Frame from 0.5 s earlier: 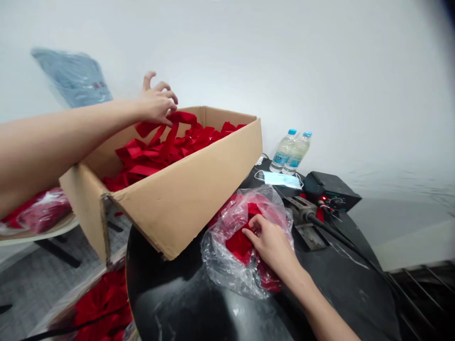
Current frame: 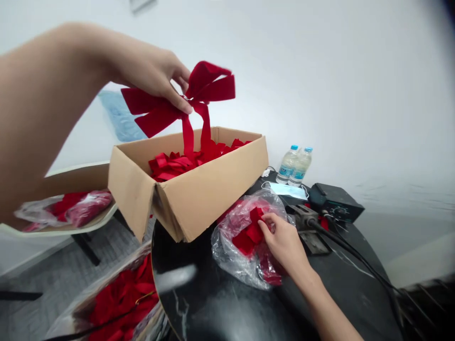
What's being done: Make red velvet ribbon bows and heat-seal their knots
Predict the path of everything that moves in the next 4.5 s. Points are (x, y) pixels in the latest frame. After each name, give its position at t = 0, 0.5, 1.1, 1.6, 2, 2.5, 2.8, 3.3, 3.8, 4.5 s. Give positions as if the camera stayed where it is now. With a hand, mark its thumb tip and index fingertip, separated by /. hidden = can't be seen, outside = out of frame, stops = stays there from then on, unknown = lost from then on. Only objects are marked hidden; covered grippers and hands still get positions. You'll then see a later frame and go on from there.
red velvet ribbon bow: (191, 100) (244, 256) (237, 259) stops
small red velvet strip: (257, 216) (258, 218) (259, 220) (256, 219) (276, 219) (260, 241) (257, 235) (258, 235) (259, 243) (258, 245)
left hand: (193, 104)/(184, 100) (247, 263)/(255, 250) (253, 239)/(257, 230) (252, 223)/(252, 219) (251, 226)/(245, 220) (259, 246)/(260, 244) (253, 243)/(251, 235) (250, 236)/(249, 230) (255, 243)/(254, 239) (257, 249)/(257, 243)
right hand: (262, 221)/(260, 221) (261, 224)/(260, 222) (262, 223)/(265, 225) (259, 224)/(261, 226) (277, 219)/(280, 223) (268, 251)/(268, 250) (265, 243)/(266, 241) (267, 237)/(266, 231) (262, 245)/(260, 245) (258, 251)/(257, 252)

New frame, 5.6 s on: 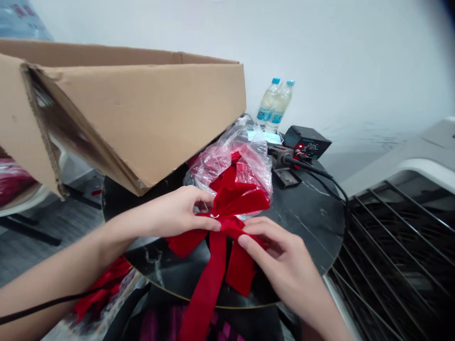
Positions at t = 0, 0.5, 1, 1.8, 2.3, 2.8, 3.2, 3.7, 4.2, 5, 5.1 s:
red velvet ribbon bow: (215, 220) (242, 207) (249, 203) (244, 192) (247, 196) (245, 191) (245, 194) (244, 194) (246, 195) (250, 198) (249, 199)
small red velvet strip: (231, 227) (256, 249) (267, 227) (291, 202) (247, 195) (248, 194) (247, 195) (247, 193) (249, 192) (253, 196) (252, 197)
left hand: (224, 227)/(228, 222) (239, 203)/(250, 207) (253, 208)/(251, 193) (248, 186)/(239, 191) (255, 200)/(243, 200) (250, 190)/(242, 189) (250, 192)/(239, 191) (252, 185)/(243, 188) (250, 191)/(243, 186) (250, 191)/(249, 191) (250, 193)/(252, 192)
right hand: (241, 235)/(236, 238) (271, 278)/(248, 265) (275, 229)/(275, 232) (296, 208)/(297, 210) (248, 201)/(247, 211) (250, 202)/(248, 207) (248, 202)/(245, 209) (251, 201)/(247, 203) (255, 201)/(253, 203) (257, 204)/(257, 208) (256, 204)/(256, 207)

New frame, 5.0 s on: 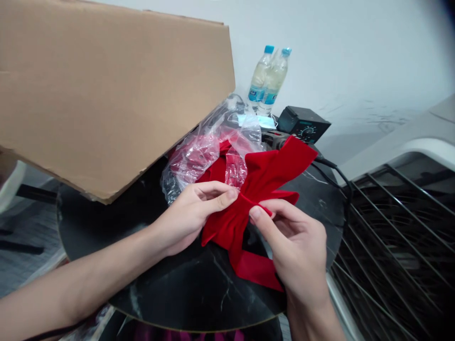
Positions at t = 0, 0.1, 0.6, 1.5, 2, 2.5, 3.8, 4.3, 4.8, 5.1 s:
red velvet ribbon bow: (242, 203) (241, 203) (245, 213) (243, 207) (242, 206) (242, 213) (254, 214) (242, 213) (233, 203) (238, 211)
small red velvet strip: (246, 200) (245, 201) (248, 211) (243, 204) (247, 205) (246, 212) (255, 221) (244, 215) (248, 215) (246, 220)
left hand: (241, 193)/(240, 193) (241, 196)/(244, 193) (244, 220)/(243, 189) (243, 204)/(229, 196) (242, 204)/(231, 188) (244, 207)/(225, 197) (248, 222)/(240, 210) (250, 227)/(239, 215) (235, 205)/(230, 202) (248, 219)/(227, 213)
right hand: (251, 209)/(251, 214) (250, 209)/(249, 213) (252, 213)/(251, 219) (247, 213)/(244, 218) (252, 214)/(250, 217) (249, 219)/(249, 223) (266, 226)/(269, 235) (263, 261)/(244, 242) (293, 250)/(285, 247) (276, 239)/(249, 234)

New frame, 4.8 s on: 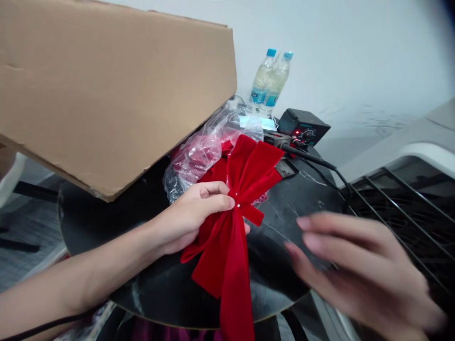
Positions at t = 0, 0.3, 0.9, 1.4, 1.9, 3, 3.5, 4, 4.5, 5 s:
red velvet ribbon bow: (236, 203) (240, 211) (237, 221) (236, 223) (237, 227) (232, 200) (233, 202) (232, 195) (234, 196) (235, 200)
small red velvet strip: (251, 214) (249, 219) (239, 221) (237, 222) (245, 226) (235, 204) (234, 204) (236, 195) stops
left hand: (238, 204)/(233, 201) (251, 218)/(230, 212) (239, 226)/(230, 223) (238, 235)/(239, 234) (241, 233)/(241, 239) (235, 200)/(233, 195) (239, 198)/(234, 197) (236, 195)/(232, 192) (236, 203)/(230, 197) (237, 202)/(231, 202)
right hand: (294, 249)/(287, 245) (278, 237)/(252, 232) (260, 228)/(244, 226) (249, 225)/(242, 229) (252, 223)/(239, 222) (242, 211)/(233, 224) (241, 208)/(237, 210) (266, 204)/(261, 183) (250, 196)/(248, 196) (247, 202)/(249, 202)

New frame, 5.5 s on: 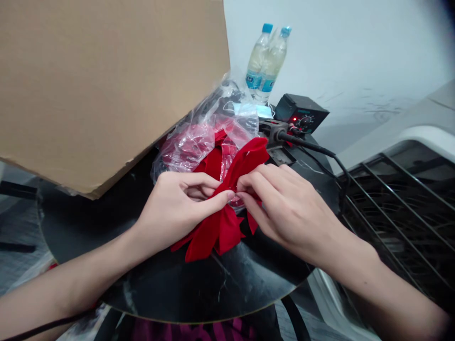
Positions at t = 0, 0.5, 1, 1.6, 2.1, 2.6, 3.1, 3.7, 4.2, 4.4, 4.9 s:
red velvet ribbon bow: (230, 194) (232, 195) (228, 188) (223, 181) (217, 180) (229, 194) (234, 198) (228, 191) (230, 191) (229, 190) (237, 196)
small red velvet strip: (234, 190) (236, 192) (231, 190) (226, 179) (221, 180) (233, 194) (238, 199) (233, 192) (234, 192) (233, 193) (238, 196)
left hand: (232, 197)/(229, 195) (232, 202)/(231, 197) (229, 193)/(226, 184) (225, 188)/(226, 181) (225, 178)/(220, 184) (231, 199)/(224, 167) (233, 206)/(222, 174) (232, 193)/(214, 165) (230, 190)/(207, 165) (231, 194)/(216, 177) (237, 198)/(241, 192)
right hand: (245, 192)/(243, 195) (244, 197)/(242, 197) (236, 199)/(236, 196) (257, 190)/(255, 173) (298, 213)/(304, 226) (278, 223)/(274, 215) (246, 200)/(245, 206) (242, 203)/(237, 201) (234, 203)/(232, 213) (236, 201)/(234, 203) (236, 200)/(237, 205)

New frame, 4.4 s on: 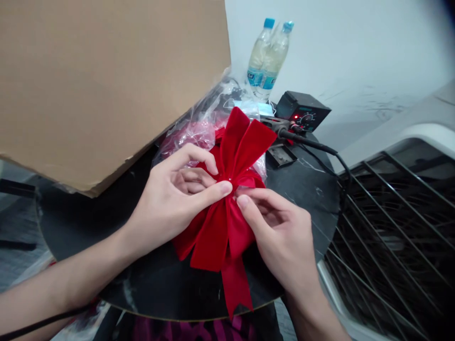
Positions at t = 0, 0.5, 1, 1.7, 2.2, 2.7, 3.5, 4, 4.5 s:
red velvet ribbon bow: (230, 188) (238, 194) (236, 189) (233, 185) (233, 193) (231, 199) stops
small red velvet strip: (234, 190) (239, 194) (238, 190) (235, 186) (235, 193) (233, 199) stops
black soldering iron: (294, 136) (294, 136) (294, 136) (300, 132) (339, 169) (314, 215) (296, 215) (291, 214) (296, 220)
left hand: (232, 192)/(217, 174) (238, 196)/(242, 190) (236, 192)/(236, 185) (235, 189)/(235, 180) (233, 196)/(234, 187) (232, 203)/(237, 194) stops
right hand: (237, 199)/(235, 201) (237, 198)/(238, 202) (293, 152)/(301, 159) (296, 133)/(302, 130) (345, 170)/(340, 166) (309, 205)/(319, 208) (285, 208)/(297, 207) (276, 210)/(288, 209) (289, 210)/(302, 213)

